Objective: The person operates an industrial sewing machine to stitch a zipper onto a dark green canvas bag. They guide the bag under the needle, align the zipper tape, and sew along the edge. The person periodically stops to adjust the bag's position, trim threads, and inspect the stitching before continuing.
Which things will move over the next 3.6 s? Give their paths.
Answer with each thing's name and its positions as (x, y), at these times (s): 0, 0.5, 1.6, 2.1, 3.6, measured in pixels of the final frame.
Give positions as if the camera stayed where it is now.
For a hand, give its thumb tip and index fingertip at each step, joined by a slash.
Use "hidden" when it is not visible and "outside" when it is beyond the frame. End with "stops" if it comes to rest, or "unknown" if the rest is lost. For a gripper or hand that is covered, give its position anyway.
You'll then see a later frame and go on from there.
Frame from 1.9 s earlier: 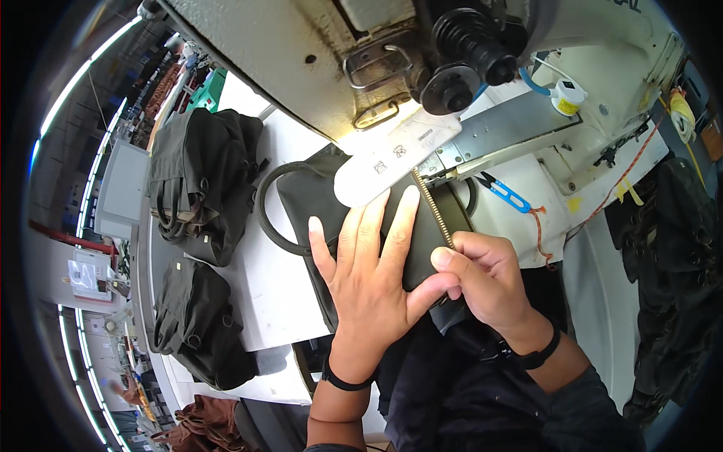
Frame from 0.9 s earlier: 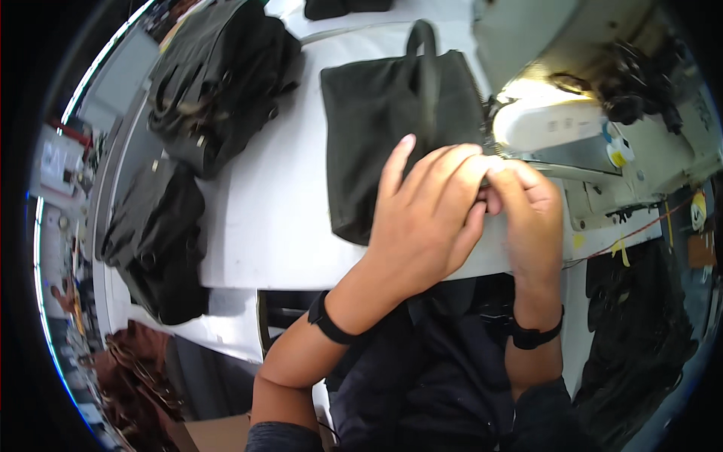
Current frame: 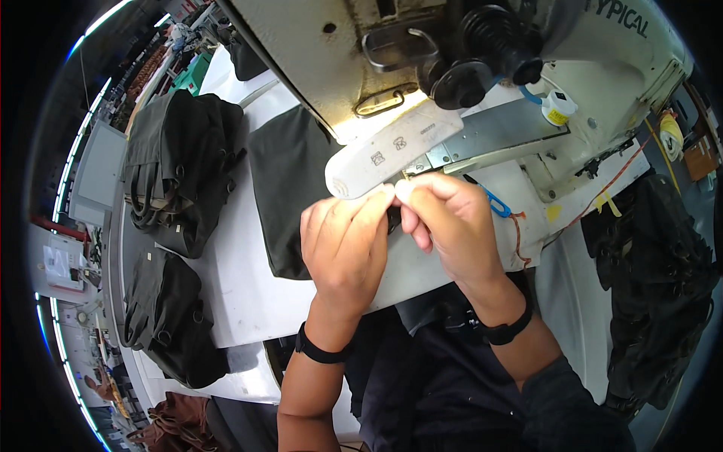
dark green canvas bag with zipper: (311, 186) (304, 181) (308, 181) (316, 188) (348, 276)
left hand: (378, 205)/(386, 193) (372, 187)/(376, 175) (367, 175)/(374, 164) (370, 198)/(355, 167) (382, 157)/(393, 139)
right hand: (406, 189)/(397, 202) (414, 177)/(403, 186) (410, 146)/(405, 152) (410, 142)/(405, 153) (512, 148)/(498, 132)

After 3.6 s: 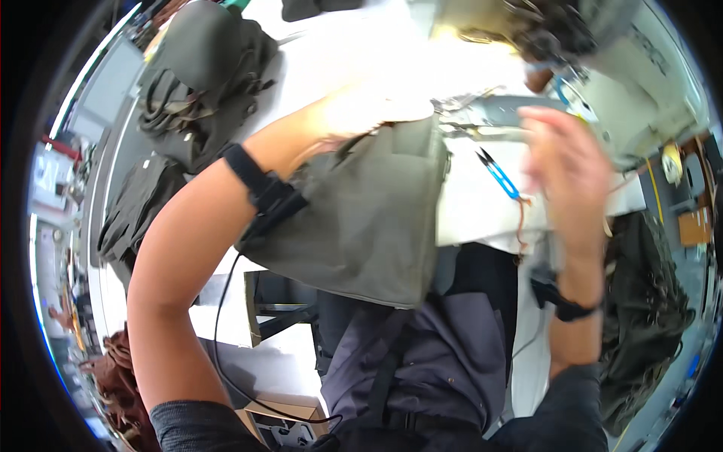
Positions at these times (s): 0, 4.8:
dark green canvas bag with zipper: (359, 215) (380, 219)
left hand: (426, 108)/(435, 99) (412, 123)/(419, 95)

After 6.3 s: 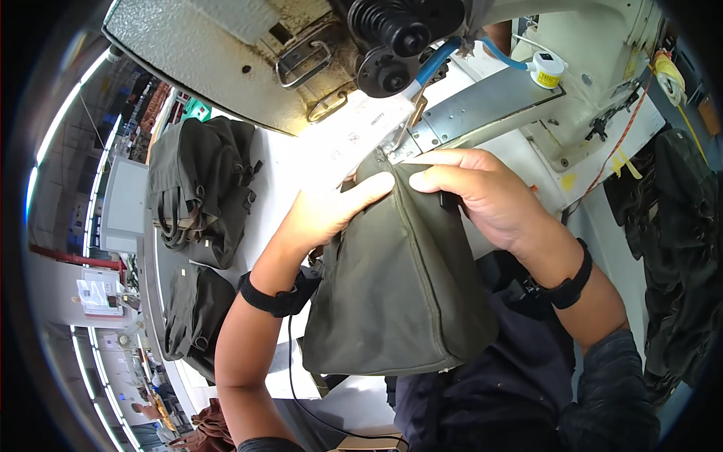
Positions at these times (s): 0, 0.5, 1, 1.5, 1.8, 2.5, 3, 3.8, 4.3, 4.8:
dark green canvas bag with zipper: (395, 277) (399, 267) (400, 263) (399, 259) (394, 264) (397, 263) (398, 265) (398, 264) (394, 266) (351, 226)
left hand: (384, 180)/(385, 168) (395, 185)/(388, 131) (391, 180)/(398, 121) (391, 180)/(390, 109) (393, 179)/(391, 112) (393, 179)/(392, 116) (393, 182)/(397, 121) (389, 180)/(388, 123) (332, 159)/(319, 138) (389, 304)/(381, 207)
right hand: (419, 180)/(397, 173) (422, 175)/(432, 160) (424, 157)/(421, 133) (418, 164)/(406, 150) (420, 155)/(426, 149) (419, 152)/(424, 154) (414, 151)/(421, 154) (419, 148)/(420, 148) (412, 155)/(424, 150) (404, 205)/(400, 201)

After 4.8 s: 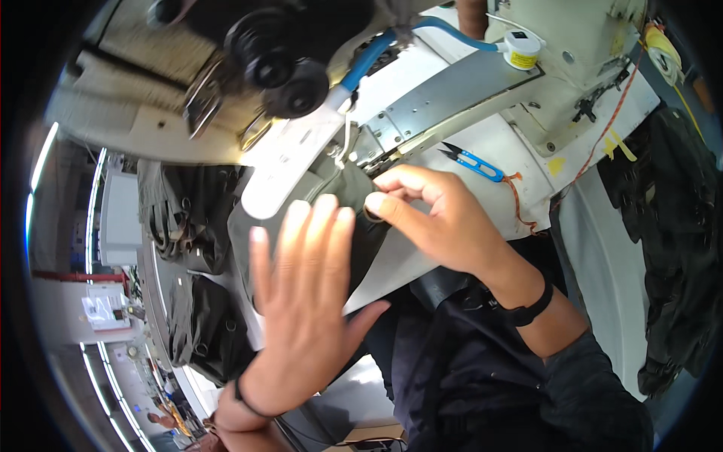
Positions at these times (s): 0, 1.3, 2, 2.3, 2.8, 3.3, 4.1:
dark green canvas bag with zipper: (322, 232) (299, 222) (298, 211) (297, 212) (312, 215) (312, 211) (306, 197)
left hand: (368, 306)/(345, 213) (340, 234)/(355, 183) (383, 221)/(344, 184) (369, 207)/(338, 179) (369, 199)/(338, 180) (359, 199)/(347, 195) (334, 169)/(327, 166)
right hand: (374, 207)/(371, 201) (375, 173)/(384, 205) (382, 179)/(364, 187) (396, 188)/(377, 183) (384, 209)/(381, 208) (381, 204)/(384, 212) (373, 176)/(389, 189)

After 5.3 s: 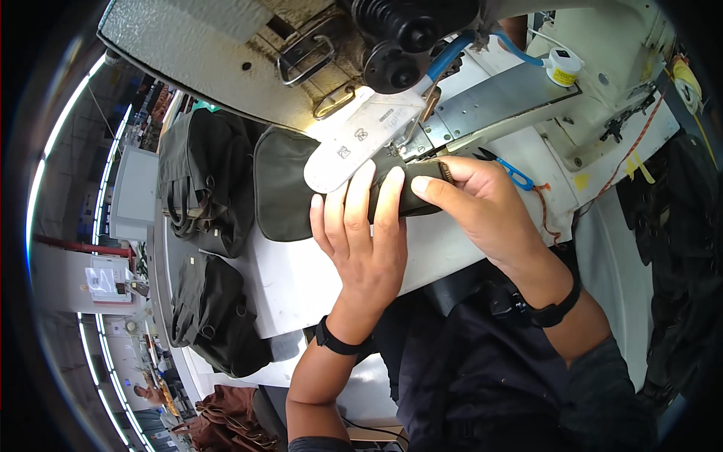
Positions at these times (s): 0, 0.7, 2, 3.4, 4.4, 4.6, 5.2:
dark green canvas bag with zipper: (333, 186) (321, 173) (314, 162) (324, 157) (381, 150) (386, 145) (380, 148)
left hand: (392, 209)/(385, 171) (387, 205)/(394, 168) (385, 201)/(394, 169) (413, 209)/(383, 168) (395, 185)/(379, 160) (407, 185)/(385, 158) (402, 196)/(391, 168)
right hand: (420, 186)/(404, 182) (424, 161)/(434, 186) (420, 147)/(429, 136) (419, 147)/(425, 144) (407, 135)/(421, 131) (415, 133)/(427, 128) (426, 179)/(420, 176)

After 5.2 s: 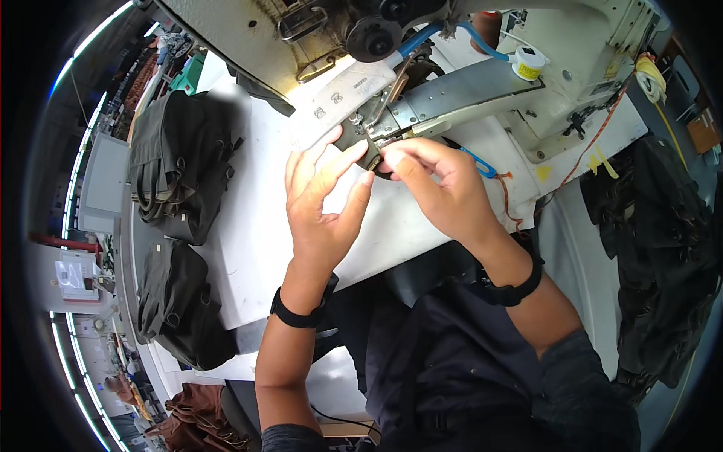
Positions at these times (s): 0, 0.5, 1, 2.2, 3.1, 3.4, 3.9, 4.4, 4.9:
left hand: (368, 177)/(360, 148) (367, 169)/(357, 149) (339, 155)/(334, 144) (356, 148)/(350, 144) (356, 172)/(362, 161) (356, 172)/(362, 159) (371, 184)/(366, 159) (387, 183)/(358, 146) (346, 172)/(354, 151)
right hand: (393, 160)/(387, 158) (385, 155)/(372, 160) (382, 158)/(370, 155) (377, 160)/(372, 162) (378, 163)/(369, 165) (380, 162)/(371, 165) (391, 163)/(378, 175) (368, 157)/(364, 164) (370, 156)/(365, 168)

